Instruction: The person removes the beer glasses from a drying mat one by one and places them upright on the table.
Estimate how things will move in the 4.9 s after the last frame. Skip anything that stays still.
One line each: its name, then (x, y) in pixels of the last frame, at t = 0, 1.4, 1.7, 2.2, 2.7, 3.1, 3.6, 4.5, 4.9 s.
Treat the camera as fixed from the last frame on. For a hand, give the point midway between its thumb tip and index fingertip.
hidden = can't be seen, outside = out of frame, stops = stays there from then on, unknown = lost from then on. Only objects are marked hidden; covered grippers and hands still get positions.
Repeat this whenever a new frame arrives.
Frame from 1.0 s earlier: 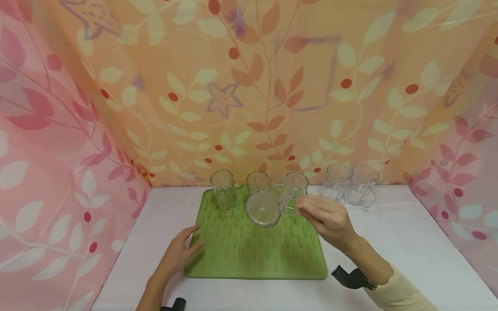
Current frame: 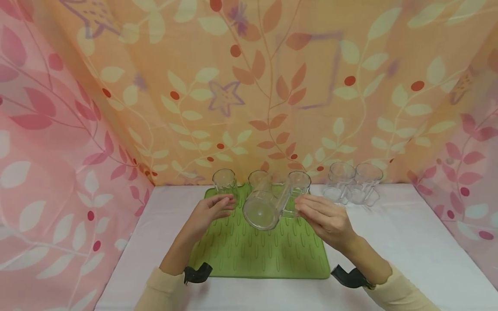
clear glass beer mug: (267, 205) (264, 205) (264, 205) (263, 205) (262, 205) (261, 206) (260, 208) (262, 217) (263, 221)
left hand: (231, 199) (261, 186) (260, 185) (259, 185) (259, 186) (259, 190) (257, 197) (258, 204) (259, 209)
right hand: (297, 213) (291, 215) (290, 216) (289, 216) (288, 217) (284, 224) (288, 221) (299, 206) (295, 209)

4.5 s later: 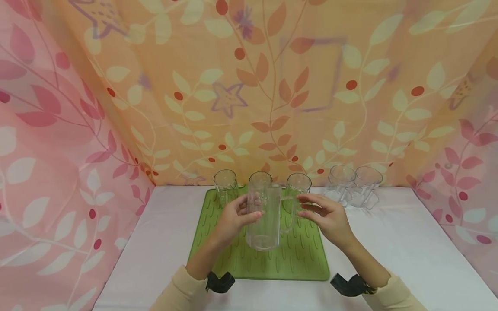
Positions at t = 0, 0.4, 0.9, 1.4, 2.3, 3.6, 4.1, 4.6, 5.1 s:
clear glass beer mug: (263, 217) (264, 221) (265, 224) (267, 225) (269, 226) (271, 224) (280, 216) (294, 200) (311, 185)
left hand: (259, 204) (260, 210) (262, 218) (263, 222) (265, 225) (267, 223) (262, 225) (254, 228) (244, 229)
right hand: (300, 207) (297, 210) (294, 214) (294, 218) (295, 220) (298, 219) (309, 213) (323, 201) (339, 188)

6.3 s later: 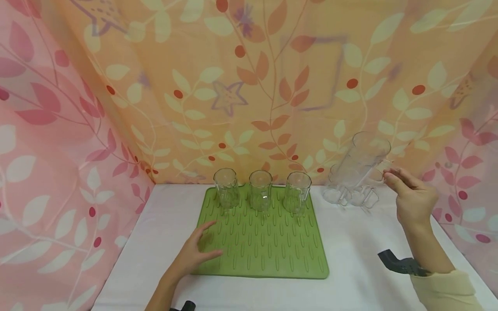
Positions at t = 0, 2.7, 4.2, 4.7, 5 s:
clear glass beer mug: (360, 164) hidden (387, 187) stops

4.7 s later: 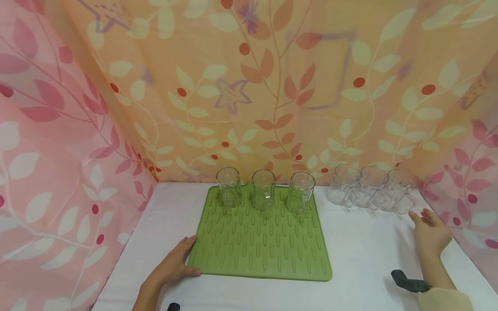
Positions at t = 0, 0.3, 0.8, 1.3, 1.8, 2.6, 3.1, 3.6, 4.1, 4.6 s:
right hand: (421, 210) (415, 209) (392, 207) (359, 206) (328, 203) (303, 208) (301, 207) (307, 205) (313, 204) (317, 204)

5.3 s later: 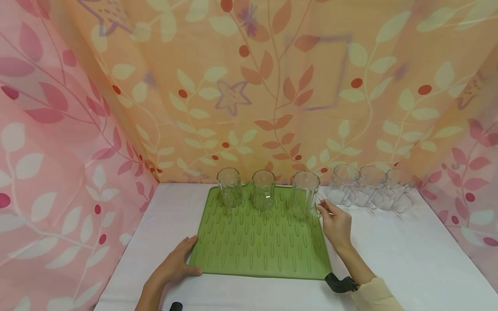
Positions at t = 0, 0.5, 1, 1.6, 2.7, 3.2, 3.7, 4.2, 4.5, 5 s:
clear glass beer mug: (303, 194) (303, 192) (299, 190) (291, 192) (286, 196) (285, 196) (283, 195) (281, 194) stops
right hand: (320, 204) (320, 202) (318, 200) (312, 205) (308, 208) (307, 209) (304, 209) (303, 209) stops

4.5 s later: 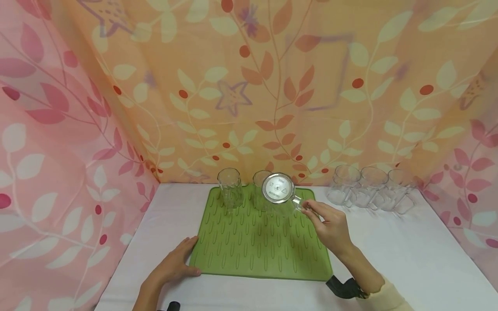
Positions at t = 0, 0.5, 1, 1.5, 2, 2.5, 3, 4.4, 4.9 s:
clear glass beer mug: (279, 194) (278, 195) (278, 197) (277, 200) (275, 203) (272, 206) (269, 208) (264, 212) (264, 213)
right hand: (303, 210) (301, 210) (302, 212) (300, 213) (297, 216) (294, 220) (292, 221) (287, 226) (286, 225)

